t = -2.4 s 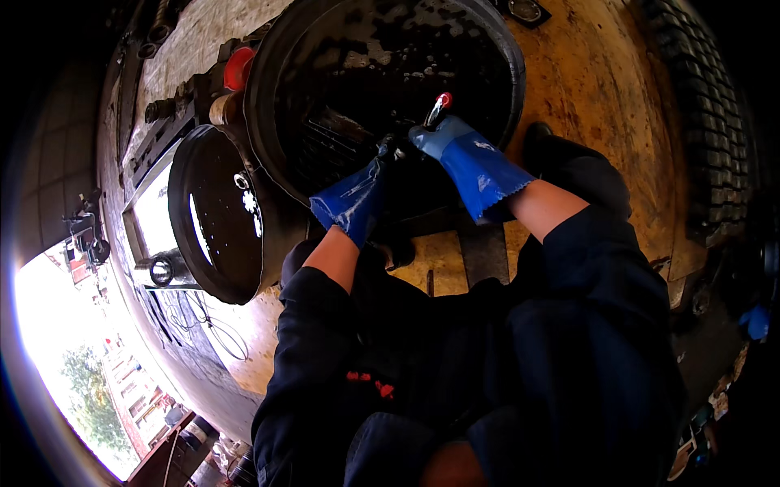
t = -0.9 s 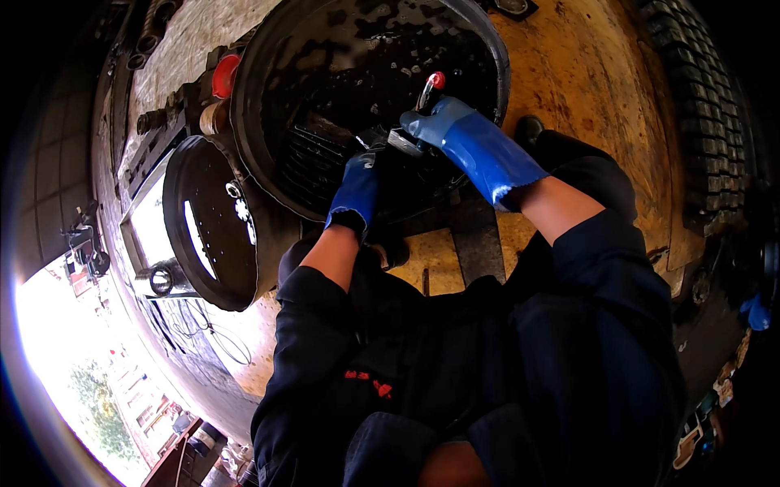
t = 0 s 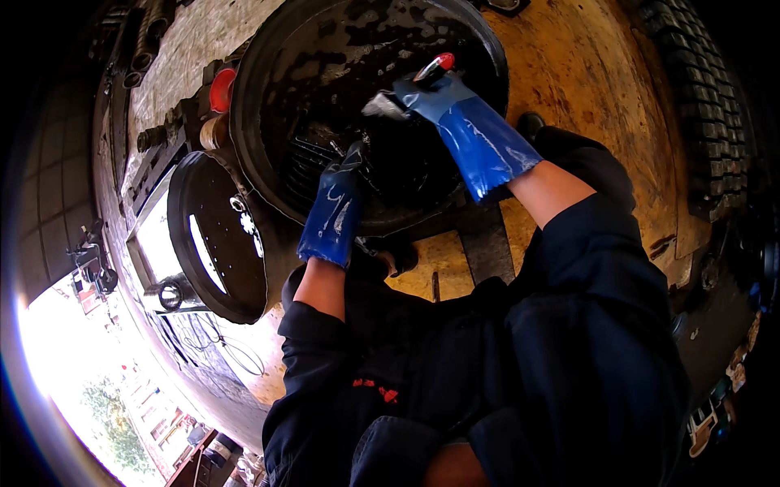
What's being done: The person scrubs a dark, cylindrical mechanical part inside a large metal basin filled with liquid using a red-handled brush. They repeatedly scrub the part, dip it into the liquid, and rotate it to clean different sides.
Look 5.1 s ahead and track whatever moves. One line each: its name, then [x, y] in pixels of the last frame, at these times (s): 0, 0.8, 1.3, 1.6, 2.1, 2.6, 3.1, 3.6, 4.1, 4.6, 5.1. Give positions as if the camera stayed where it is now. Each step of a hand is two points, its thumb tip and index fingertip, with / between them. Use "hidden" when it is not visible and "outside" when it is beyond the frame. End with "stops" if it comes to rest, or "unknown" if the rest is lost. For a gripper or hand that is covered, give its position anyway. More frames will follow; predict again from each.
red-tipped cleaning brush: [411, 88] [426, 96] [441, 73] [430, 79] [404, 113] [414, 120] [398, 123] [401, 124] [418, 108] [413, 158] [414, 120]
dark square-flanged cylindrical part: [390, 152] [361, 144] [393, 156] [394, 157] [396, 158] [377, 167] [380, 174] [385, 172] [386, 152] [379, 170] [386, 164]
left hand: [353, 170]/[360, 147] [330, 172]/[334, 142] [389, 161]/[385, 161] [400, 157]/[395, 148] [403, 161]/[411, 148] [386, 170]/[373, 163] [382, 173]/[376, 162] [389, 173]/[381, 155] [372, 183]/[371, 162] [378, 170]/[369, 150] [375, 175]/[370, 155]
right hand: [397, 89]/[406, 96] [407, 106]/[418, 107] [429, 70]/[439, 79] [426, 83]/[432, 81] [423, 148]/[423, 141] [410, 141]/[412, 147] [391, 124]/[397, 124] [387, 122]/[397, 118] [411, 105]/[419, 119] [397, 172]/[418, 171] [402, 133]/[419, 134]

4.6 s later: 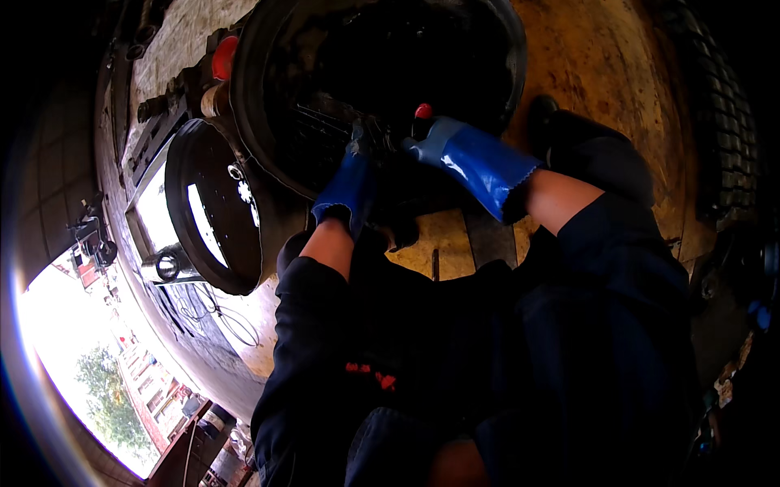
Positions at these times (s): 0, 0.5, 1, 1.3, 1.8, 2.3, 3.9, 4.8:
red-tipped cleaning brush: [419, 130] [421, 91] [413, 138] [438, 96] [444, 97] [445, 79] [404, 106] [422, 89]
dark square-flanged cylindrical part: [383, 141] [390, 135] [389, 134] [401, 124] [406, 123] [372, 110] [379, 120] [380, 114]
left hand: [381, 141]/[372, 120] [377, 146]/[373, 125] [383, 128]/[380, 111] [387, 136]/[388, 123] [391, 131]/[394, 117] [338, 103]/[353, 110] [348, 138]/[352, 115] [352, 125]/[357, 116]
right hand: [401, 144]/[423, 144] [408, 104]/[426, 106] [417, 151]/[437, 140] [427, 100]/[437, 114] [424, 108]/[431, 115] [427, 85]/[447, 83] [409, 108]/[396, 94] [405, 95]/[409, 85]

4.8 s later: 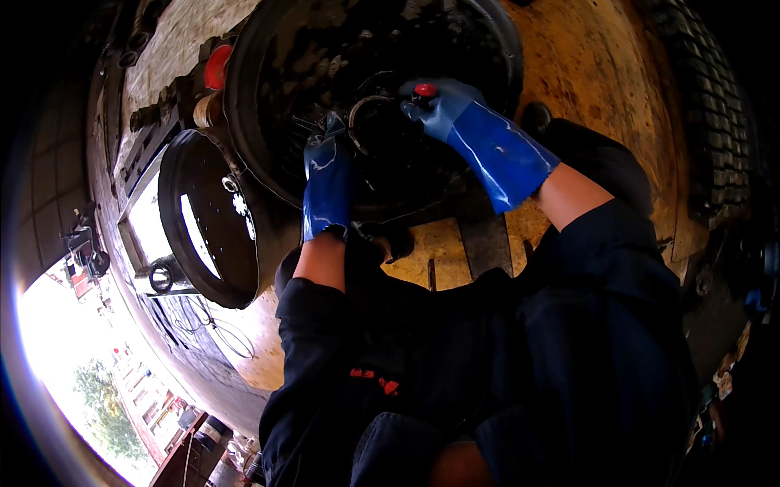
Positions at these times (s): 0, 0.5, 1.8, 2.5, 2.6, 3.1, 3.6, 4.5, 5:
red-tipped cleaning brush: [417, 100] [443, 74] [458, 70] [434, 110] [421, 113] [394, 117] [366, 122] stops
dark square-flanged cylindrical part: [375, 127] [373, 125] [383, 124] [361, 124] [356, 125] [378, 128] [397, 100] [436, 118] [391, 144]
left hand: [348, 138]/[353, 129] [348, 134]/[344, 121] [346, 143]/[353, 121] [323, 154]/[320, 124] [322, 154]/[318, 126] [337, 137]/[331, 119] [354, 150]/[362, 146] [414, 163]/[403, 145] [377, 146]/[373, 143]
right hand: [400, 107]/[403, 96] [419, 89]/[432, 90] [428, 84]/[446, 85] [424, 124]/[439, 114] [430, 130]/[439, 109] [406, 147]/[395, 132] [396, 130]/[417, 125] [441, 133]/[454, 134] [415, 157]/[439, 149]

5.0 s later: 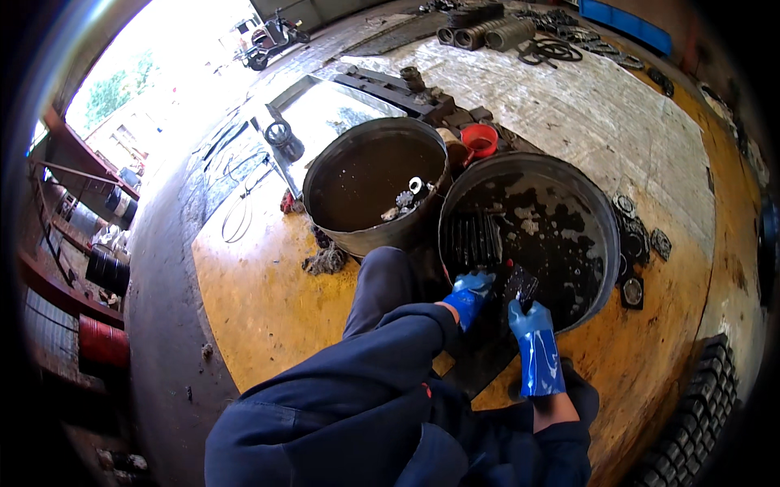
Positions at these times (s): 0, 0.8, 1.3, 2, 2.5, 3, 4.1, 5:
dark square-flanged cylindrical part: [522, 286] [533, 291] [533, 292] [499, 282] [498, 281] [497, 280] [526, 297] [669, 271]
left hand: [501, 282]/[500, 279] [501, 303]/[503, 298] [497, 305]/[502, 298] [495, 295]/[492, 298] [493, 296]/[491, 294] [499, 300]/[496, 300] [503, 299]/[497, 295] [506, 302]/[502, 297]
right hand: [522, 303]/[530, 315] [525, 305]/[534, 316] [525, 306]/[535, 318] [516, 302]/[519, 313] [515, 301]/[517, 311] [515, 300]/[517, 309] [565, 289]/[577, 305] [557, 264]/[554, 268]

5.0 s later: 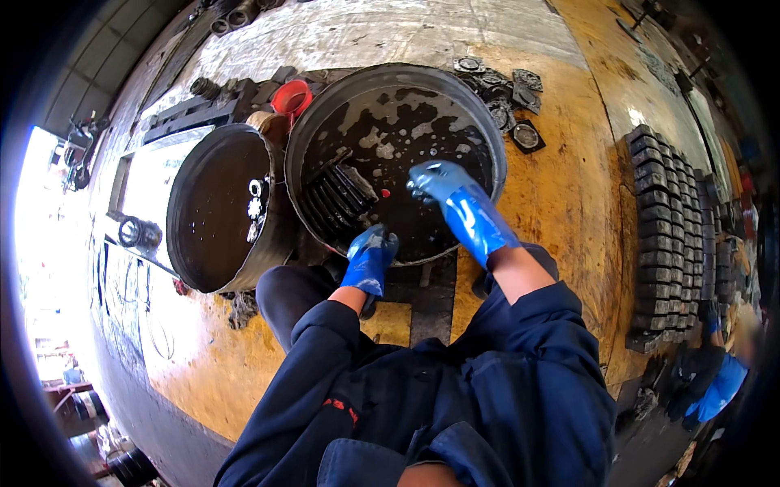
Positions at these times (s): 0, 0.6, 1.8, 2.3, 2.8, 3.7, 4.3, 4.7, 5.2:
red-tipped cleaning brush: [385, 195] [386, 196] [411, 211] [406, 221] [400, 230] [398, 156] [406, 178] [426, 184] [419, 199]
dark square-flanged cylindrical part: hidden hidden [336, 170] [318, 167] [321, 161] hidden hidden [385, 214] [384, 226]
left hand: [393, 236]/[386, 234] [391, 237]/[384, 234] [340, 167]/[322, 158] [326, 167]/[315, 163] [318, 159]/[307, 154] unknown
right hand: [412, 172]/[412, 176] [387, 206]/[402, 192] [407, 212]/[413, 211] [409, 226]/[413, 224] [407, 236]/[408, 233] [413, 152]/[409, 150] [405, 170]/[407, 176] [418, 180]/[420, 187] [409, 198]/[410, 208]

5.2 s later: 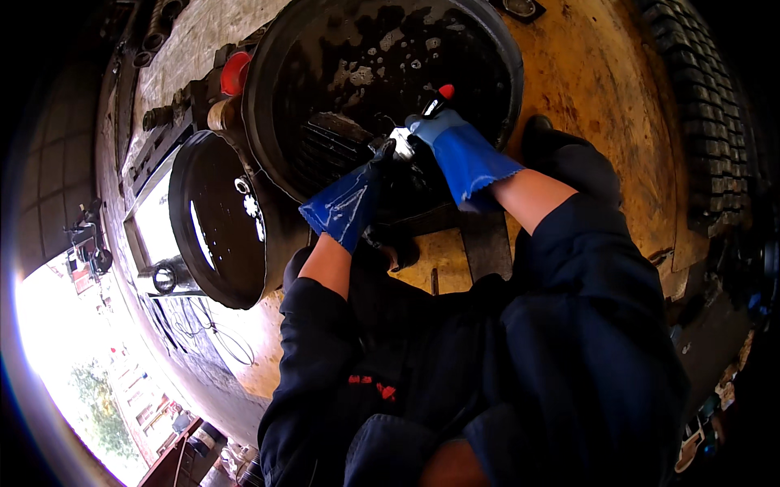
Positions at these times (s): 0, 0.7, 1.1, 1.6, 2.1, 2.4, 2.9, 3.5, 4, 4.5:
red-tipped cleaning brush: [423, 118] [432, 116] [464, 91] [443, 83] [430, 90] [458, 90] [438, 73] [421, 115] [397, 131] [433, 106]
dark square-flanged cylindrical part: [394, 164] [398, 162] [385, 129] [389, 135] [380, 140] [373, 133] [376, 142] [380, 153] [384, 180] [386, 164]
left hand: [377, 168]/[378, 162] [386, 168]/[392, 151] [350, 158]/[354, 131] [350, 160]/[359, 133] [341, 164]/[349, 137] [344, 157]/[352, 136] [405, 152]/[397, 143] [387, 142]/[382, 130] [387, 178]/[386, 164] [392, 174]/[389, 164]
right hand: [410, 121]/[417, 131] [422, 127]/[436, 133] [440, 97]/[449, 99] [424, 85]/[431, 91] [415, 91]/[421, 98] [439, 97]/[444, 103] [430, 83]/[438, 83] [419, 139]/[422, 134] [385, 137]/[390, 133] [415, 112]/[425, 118]

